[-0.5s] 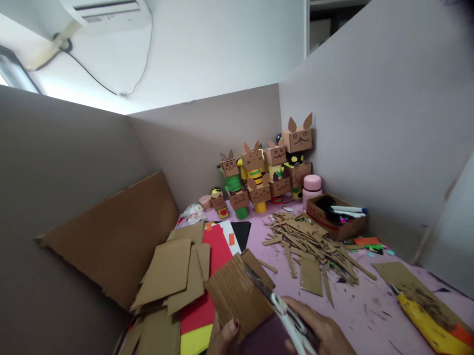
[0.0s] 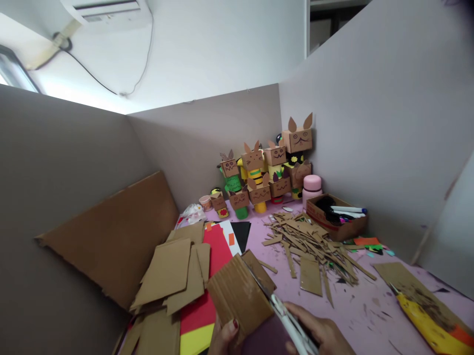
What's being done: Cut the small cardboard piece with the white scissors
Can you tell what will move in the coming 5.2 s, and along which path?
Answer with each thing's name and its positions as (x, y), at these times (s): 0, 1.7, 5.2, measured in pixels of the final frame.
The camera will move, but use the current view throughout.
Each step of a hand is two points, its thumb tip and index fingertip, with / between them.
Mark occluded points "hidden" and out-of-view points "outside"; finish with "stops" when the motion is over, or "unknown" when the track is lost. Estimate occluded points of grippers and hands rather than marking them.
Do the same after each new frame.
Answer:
small brown cardboard box piece: (240, 294) (240, 294) (267, 306)
white-handled scissors: (279, 307) (280, 305) (303, 284)
left hand: (233, 319)/(238, 286) (234, 319)/(235, 288) (220, 320)/(215, 295)
right hand: (290, 349)/(277, 308) (296, 350)/(278, 303) (302, 304)/(300, 303)

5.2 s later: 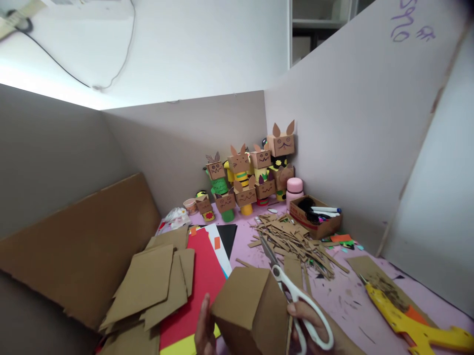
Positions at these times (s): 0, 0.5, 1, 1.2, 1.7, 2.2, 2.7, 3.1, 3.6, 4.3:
small brown cardboard box piece: (252, 310) (253, 315) (211, 299) (208, 301) (213, 303) stops
white-handled scissors: (286, 284) (285, 292) (273, 313) (264, 317) stops
right hand: (285, 304)/(284, 304) (283, 310)/(283, 314) (280, 352)/(260, 309) outside/(261, 325) outside/(260, 320) outside/(258, 321) outside/(256, 315) outside/(260, 323) outside/(261, 324) outside/(261, 316)

